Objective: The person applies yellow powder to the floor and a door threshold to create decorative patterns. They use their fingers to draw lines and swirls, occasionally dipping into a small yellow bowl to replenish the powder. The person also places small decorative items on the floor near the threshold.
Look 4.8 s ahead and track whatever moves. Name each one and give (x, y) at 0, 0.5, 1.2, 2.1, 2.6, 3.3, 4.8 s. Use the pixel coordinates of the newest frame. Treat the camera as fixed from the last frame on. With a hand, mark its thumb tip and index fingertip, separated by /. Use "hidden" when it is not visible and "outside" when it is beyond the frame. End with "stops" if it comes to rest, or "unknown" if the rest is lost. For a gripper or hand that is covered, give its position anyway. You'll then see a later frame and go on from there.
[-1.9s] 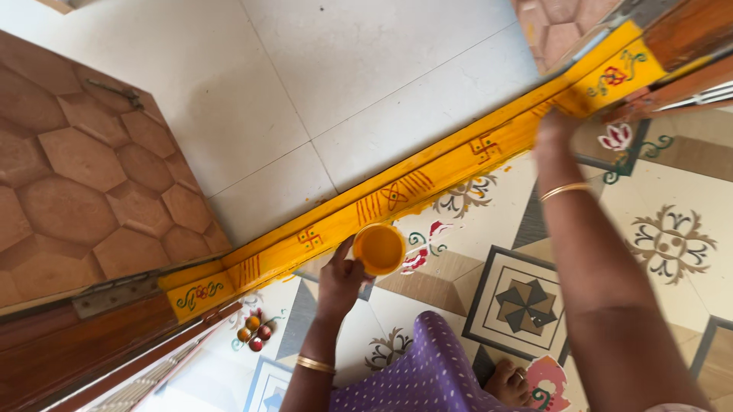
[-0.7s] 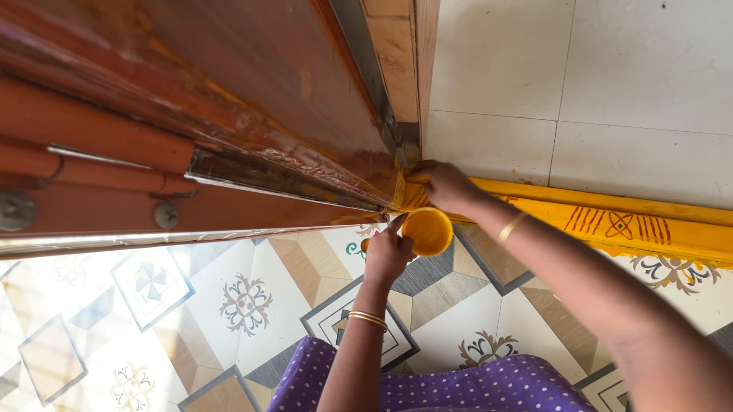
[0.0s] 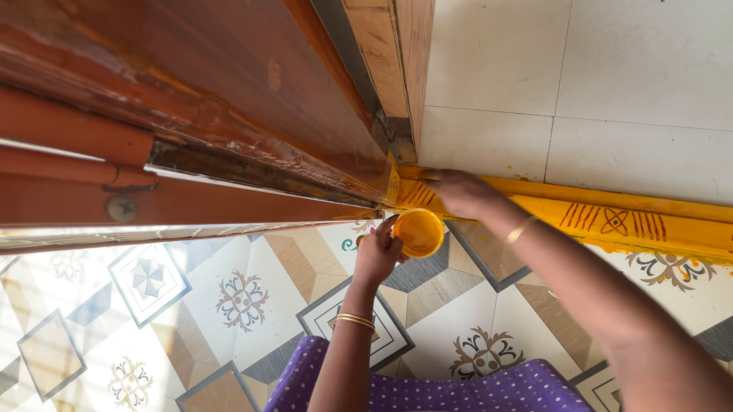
small yellow bowl: (418, 232) (432, 217) (423, 228) (425, 229) (452, 228) (571, 235) (654, 211)
left hand: (397, 239)/(397, 217) (418, 227)/(415, 206) (403, 235)/(402, 213) (403, 235)/(404, 211) (433, 232)/(432, 207) (549, 235)/(549, 210) (634, 209)/(633, 184)
right hand: (448, 193)/(424, 181) (435, 231)/(432, 228) (505, 205)/(485, 191) (467, 211)/(457, 186) (609, 224)/(611, 215) (665, 229)/(669, 211) (710, 242)/(732, 238)

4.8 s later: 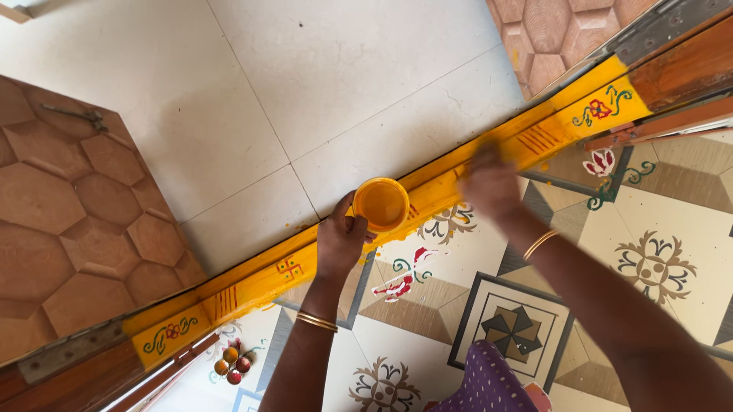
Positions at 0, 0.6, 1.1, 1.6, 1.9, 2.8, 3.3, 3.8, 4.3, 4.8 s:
small yellow bowl: (381, 205) (370, 214) (353, 286) (295, 312) (276, 310) (252, 350) (281, 325) (304, 271) (364, 241) (363, 254)
left hand: (362, 217)/(355, 193) (351, 227)/(346, 202) (332, 293)/(333, 267) (277, 327)/(276, 299) (261, 321)/(256, 295) (238, 370)/(234, 347) (264, 342)/(258, 317) (287, 288)/(281, 263) (344, 255)/(339, 229) (344, 267)/(339, 242)
right hand: (465, 177)/(480, 161) (467, 182)/(476, 164) (381, 204)/(383, 202) (370, 223)/(362, 209) (272, 316)/(278, 311) (241, 273)/(231, 260) (373, 207)/(369, 192) (437, 177)/(428, 162) (467, 159)/(468, 155) (494, 149)/(519, 130)

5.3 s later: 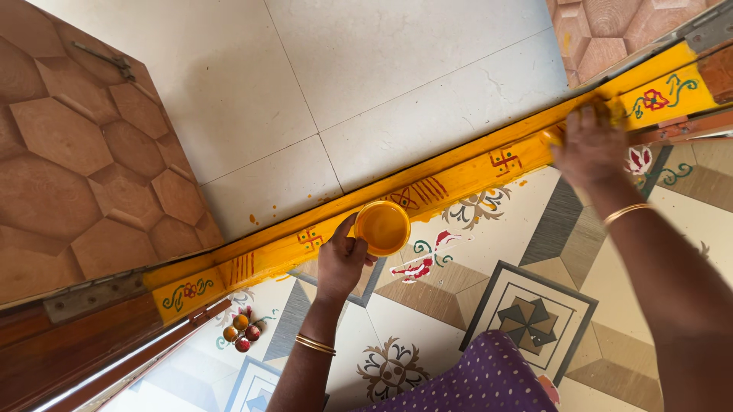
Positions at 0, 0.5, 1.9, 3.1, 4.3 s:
small yellow bowl: (383, 228) (374, 247) (339, 329) (384, 287) (331, 314)
left hand: (362, 240)/(358, 216) (352, 260)/(348, 235) (307, 346)/(307, 323) (365, 301)/(365, 274) (296, 341)/(294, 314)
right hand: (541, 144)/(560, 124) (510, 162)/(520, 149) (244, 314)/(226, 276) (580, 141)/(594, 134) (271, 295)/(272, 284)

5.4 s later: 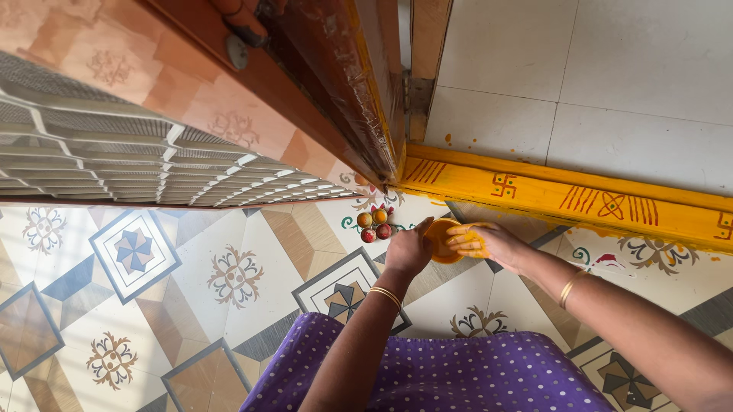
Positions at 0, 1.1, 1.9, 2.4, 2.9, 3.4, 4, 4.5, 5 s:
four-cup metal powder holder: (373, 225) (373, 225) (383, 231) (481, 235) (525, 246) (529, 243) (533, 242) (562, 249) (572, 255)
left hand: (427, 239)/(433, 217) (426, 238)/(425, 218) (385, 252)/(375, 217) (480, 264)/(482, 216) (528, 274)/(525, 227) (534, 267)/(528, 223) (536, 266)/(530, 223) (563, 274)/(561, 228) (574, 279)/(576, 235)
right hand: (471, 228)/(455, 233) (482, 262)/(464, 232) (481, 263)/(468, 234) (512, 289)/(497, 267) (539, 282)/(543, 252) (623, 256)/(639, 238) (650, 243)/(634, 225) (639, 277)/(671, 248) (588, 295)/(610, 258)

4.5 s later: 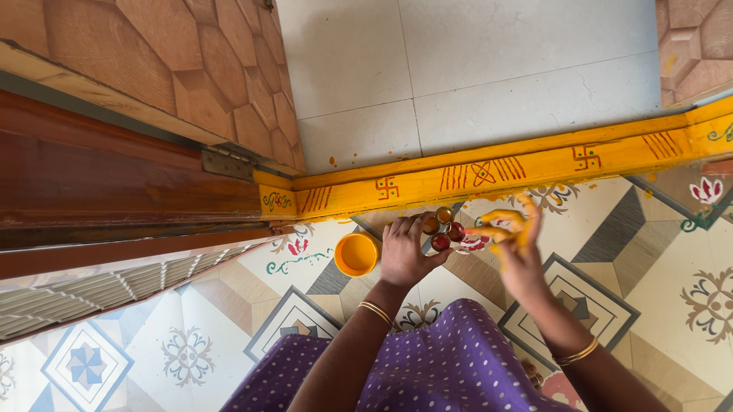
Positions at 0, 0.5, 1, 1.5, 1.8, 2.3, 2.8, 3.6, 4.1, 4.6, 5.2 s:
four-cup metal powder holder: (443, 229) (455, 231) (469, 228) (481, 227) (493, 225) (496, 219) (488, 224) (448, 240) (410, 255) (395, 267) (387, 278)
left hand: (449, 251)/(431, 212) (460, 252)/(446, 214) (474, 251)/(460, 211) (485, 249)/(472, 210) (495, 248)/(482, 207) (497, 245)/(487, 203) (492, 245)/(477, 205) (452, 262)/(438, 224) (419, 277)/(402, 241) (401, 287)/(382, 250) (395, 300)/(375, 265)
right hand: (500, 234)/(520, 198) (470, 264)/(473, 225) (608, 203)/(615, 193) (618, 190)/(623, 190) (583, 219)/(598, 198) (497, 257)/(497, 225) (675, 204)/(671, 194) (603, 209)/(609, 199) (420, 285)/(403, 267) (407, 294)/(386, 285) (453, 255)/(432, 234)

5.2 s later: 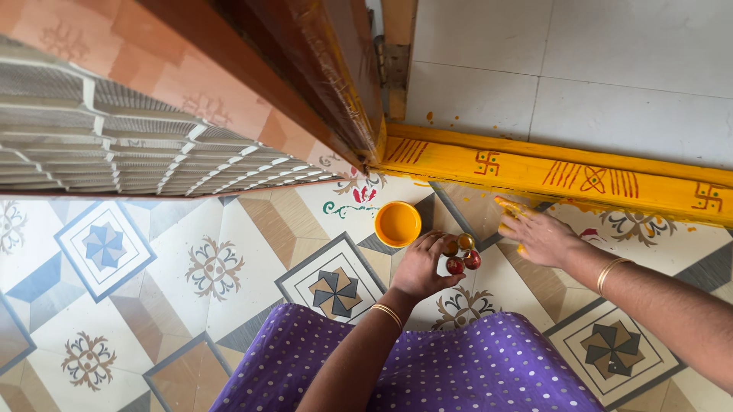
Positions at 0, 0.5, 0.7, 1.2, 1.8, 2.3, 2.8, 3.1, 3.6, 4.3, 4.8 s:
four-cup metal powder holder: (460, 253) (463, 249) (463, 244) (444, 223) (426, 221) (378, 209) (385, 207) (407, 205) (489, 224) (514, 222) (513, 222)
left hand: (462, 277)/(452, 236) (465, 274)/(454, 232) (466, 268)/(453, 226) (450, 249)/(433, 208) (432, 244)/(411, 207) (389, 228)/(363, 197) (395, 226)/(371, 195) (415, 225)/(393, 192) (489, 249)/(481, 207) (517, 244)/(504, 205) (515, 245)/(503, 205)
right hand: (520, 251)/(504, 224) (522, 241)/(505, 217) (525, 241)/(505, 222) (481, 261)/(477, 250) (470, 235)/(464, 227) (450, 229)/(432, 206) (446, 219)/(427, 201) (485, 228)/(476, 217) (493, 263)/(481, 244) (608, 188)/(630, 157) (607, 182)/(617, 159)

